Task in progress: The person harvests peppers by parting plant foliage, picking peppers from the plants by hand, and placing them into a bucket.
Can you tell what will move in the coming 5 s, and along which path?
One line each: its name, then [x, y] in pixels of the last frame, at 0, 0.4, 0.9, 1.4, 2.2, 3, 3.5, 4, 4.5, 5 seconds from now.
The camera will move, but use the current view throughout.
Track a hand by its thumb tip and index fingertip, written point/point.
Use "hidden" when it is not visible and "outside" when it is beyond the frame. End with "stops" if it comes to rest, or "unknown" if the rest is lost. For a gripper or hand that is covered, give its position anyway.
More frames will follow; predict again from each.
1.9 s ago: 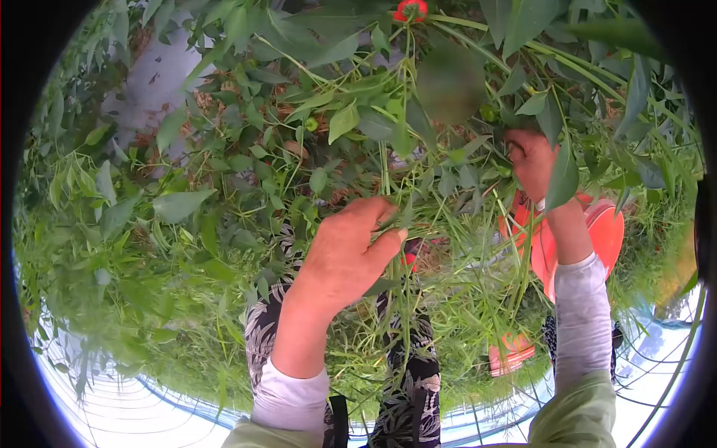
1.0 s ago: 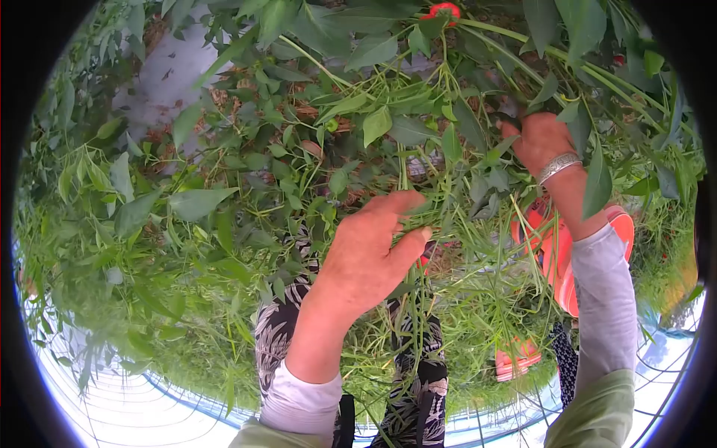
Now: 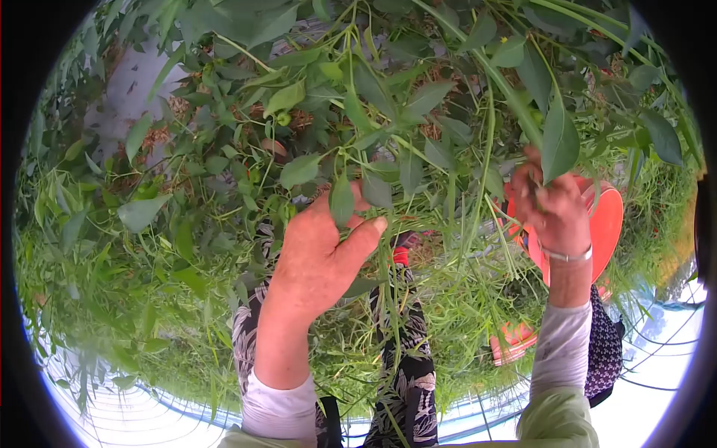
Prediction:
handful of green peppers: [492, 135] [495, 169] [496, 216] [357, 277] [292, 208] [289, 229] [335, 217] [347, 234] [306, 214] [307, 218]
left hand: [377, 225]/[370, 202] [381, 223]/[368, 213] [396, 256]/[394, 250] [370, 205]/[409, 198] [332, 189]/[326, 200] [260, 165]/[292, 179] [299, 169]/[315, 172] [379, 257]/[373, 230] [321, 229]/[332, 216] [298, 200]/[312, 185]
right hand: [541, 190]/[519, 163] [451, 151]/[449, 150] [513, 191]/[493, 183] [380, 330]/[391, 269] [442, 37]/[451, 19] [460, 66]/[462, 44] [342, 208]/[335, 175] [423, 193]/[419, 175] [397, 102]/[411, 84] [407, 116]/[422, 89]

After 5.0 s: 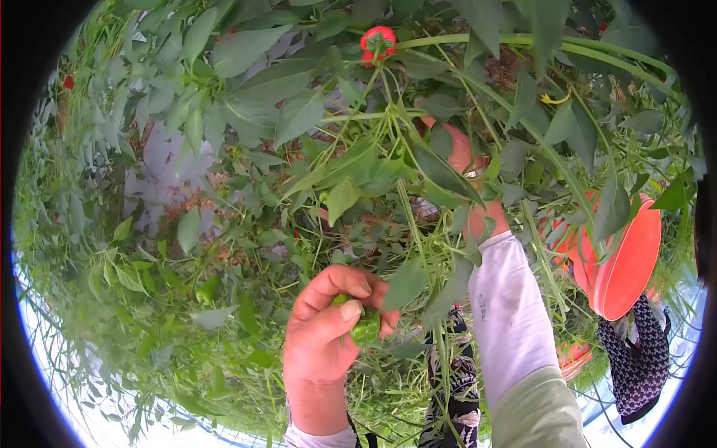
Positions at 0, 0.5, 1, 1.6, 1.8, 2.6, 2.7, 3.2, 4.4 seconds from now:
handful of green peppers: [360, 321] [365, 318] [370, 310] [351, 306] [345, 305] [423, 286] [432, 296] [462, 316] [505, 321]
left hand: [351, 310]/[362, 292] [347, 293]/[359, 278] [347, 280]/[356, 265] [322, 280]/[334, 259] [319, 277]/[329, 257] [385, 279]/[375, 262] [394, 283]/[387, 271] [433, 300]/[431, 293] [492, 294]/[482, 277]
right hand: [443, 173]/[454, 142] [464, 160]/[468, 143] [446, 197]/[451, 178] [366, 178]/[356, 144] [373, 200]/[362, 169] [403, 302]/[390, 270] [412, 304]/[404, 274] [437, 319]/[449, 302] [499, 340]/[500, 295]

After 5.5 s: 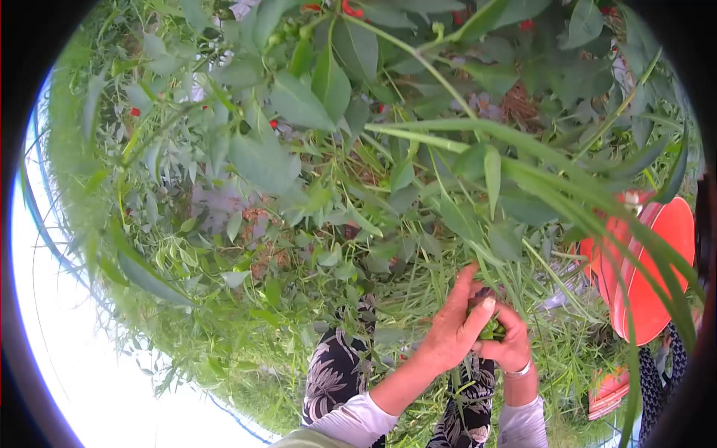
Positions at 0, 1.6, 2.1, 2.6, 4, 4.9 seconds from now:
leafy pepper branch: hidden [425, 252] [374, 265] [384, 273] [400, 268] [386, 266]
small green pepper: hidden [420, 345] [420, 345] [420, 345] [420, 345] [344, 386]
left hand: [490, 306]/[472, 269] [428, 297]/[427, 268] [411, 296]/[408, 265] [390, 269]/[415, 247] [424, 288]/[423, 254] [400, 259]/[386, 273]
right hand: [472, 350]/[477, 310] outside/[412, 445] [401, 321]/[351, 268] [413, 338]/[413, 310] [440, 289]/[433, 279] [431, 346]/[439, 303]

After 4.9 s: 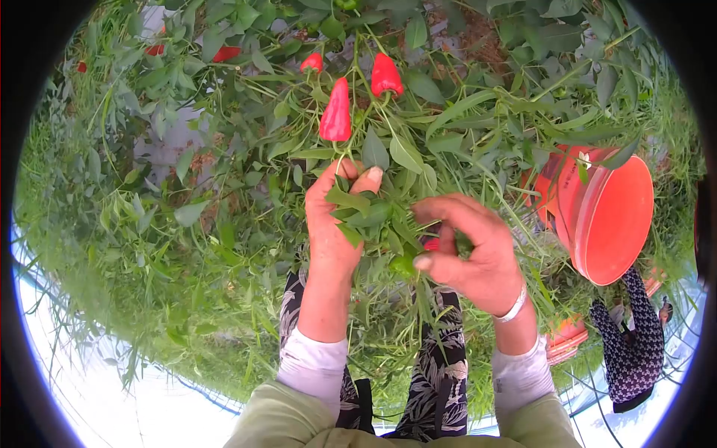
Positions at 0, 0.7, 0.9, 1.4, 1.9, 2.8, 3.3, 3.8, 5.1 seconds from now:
leafy pepper branch: [364, 179] [374, 179] [373, 174] [384, 176] [363, 172] [375, 176] [365, 173] [361, 171] [376, 152]
plump green pepper: hidden [442, 295] [455, 324] hidden hidden hidden hidden hidden hidden
small green pepper: [404, 265] [449, 297] [485, 335] hidden hidden hidden hidden hidden hidden
long red pepper: [336, 112] [336, 112] [336, 112] [336, 112] [336, 112] [377, 149] [322, 235] hidden hidden
red pepper: [385, 75] [385, 75] [385, 75] [385, 75] hidden hidden [349, 209] hidden hidden
round green pepper: [348, 3] [348, 3] [348, 3] [348, 3] [348, 3] [348, 3] [348, 3] [354, 19] hidden
left hand: [378, 171]/[364, 186] [389, 185]/[380, 175] [384, 188]/[376, 170] [384, 200]/[388, 175] [381, 195]/[377, 175] [381, 205]/[381, 185] [372, 200]/[374, 182] [363, 198]/[371, 186] [390, 197]/[397, 185]
right hand: [426, 259]/[428, 213] [419, 299]/[422, 270] [449, 333]/[445, 296] [631, 256]/[643, 222] [403, 119]/[389, 100] [394, 169]/[400, 142] [359, 249]/[361, 234] [352, 32]/[357, 11] [260, 124]/[254, 120]

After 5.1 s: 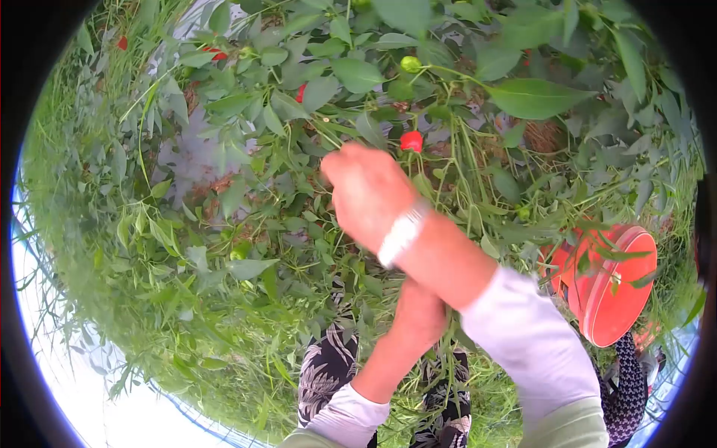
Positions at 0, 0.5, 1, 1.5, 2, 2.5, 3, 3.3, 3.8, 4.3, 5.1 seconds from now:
red pepper: [411, 141] [411, 141] [411, 141] [411, 141] [411, 141] [411, 141] [411, 141] [411, 141] [411, 141] [414, 136] [340, 25]
slender green pepper: hidden hidden hidden hidden [443, 170] [443, 170] [443, 170] [443, 170] [443, 170] [432, 149] [397, 85]
left hand: [452, 276]/[456, 264] [423, 263]/[416, 232] [432, 271]/[425, 240] [426, 272]/[419, 244] [385, 257]/[375, 226] [373, 246]/[360, 224] [393, 257]/[385, 241] [417, 282]/[422, 282] [401, 271]/[403, 263] [411, 278]/[409, 272] [401, 270]/[395, 259]
right hand: [345, 185]/[338, 179] [423, 154]/[422, 140] [459, 160]/[452, 147] [451, 173]/[432, 157] [415, 261]/[401, 250] [403, 232]/[403, 218] [410, 303]/[408, 286] [404, 331]/[403, 307] [635, 330]/[619, 319] [414, 140]/[430, 124] [345, 48]/[347, 47]

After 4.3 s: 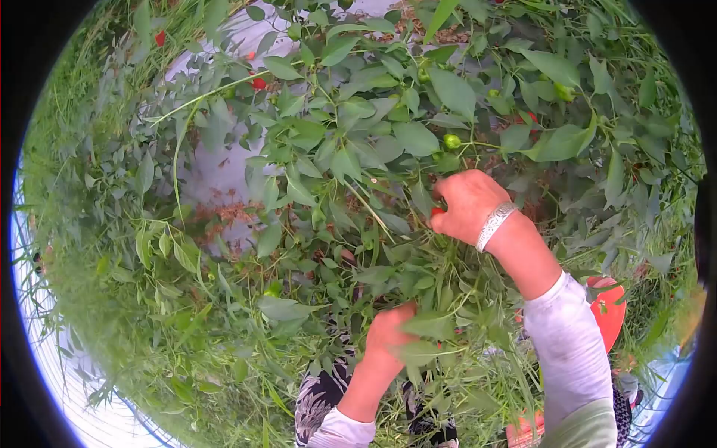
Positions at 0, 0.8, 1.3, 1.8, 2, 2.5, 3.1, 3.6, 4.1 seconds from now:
red pepper: [437, 213] [424, 138] [407, 284] [421, 293] [423, 295] [516, 352] hidden hidden hidden
slender green pepper: [456, 231] [458, 199] hidden hidden hidden hidden hidden hidden hidden
leafy pepper branch: [342, 146] [342, 146] [344, 268] [349, 272] [350, 275] [390, 309] [408, 319] [407, 313] [415, 309]
small green pepper: hidden hidden hidden hidden [457, 319] [457, 319] [457, 319] [423, 348] hidden
left hand: [418, 323]/[416, 318] [410, 316]/[405, 306] [353, 278]/[360, 263] [312, 281]/[340, 253] [331, 278]/[360, 253] [345, 284]/[396, 267] [362, 290]/[400, 276] [367, 287]/[401, 270] [366, 290]/[401, 280]
right hand: [437, 216]/[450, 204] [431, 164]/[421, 152] [417, 292]/[404, 278] [436, 298]/[423, 288] [437, 300]/[423, 288] [508, 366]/[516, 346] [560, 366]/[571, 338] [422, 348]/[426, 330] [395, 398]/[390, 391]

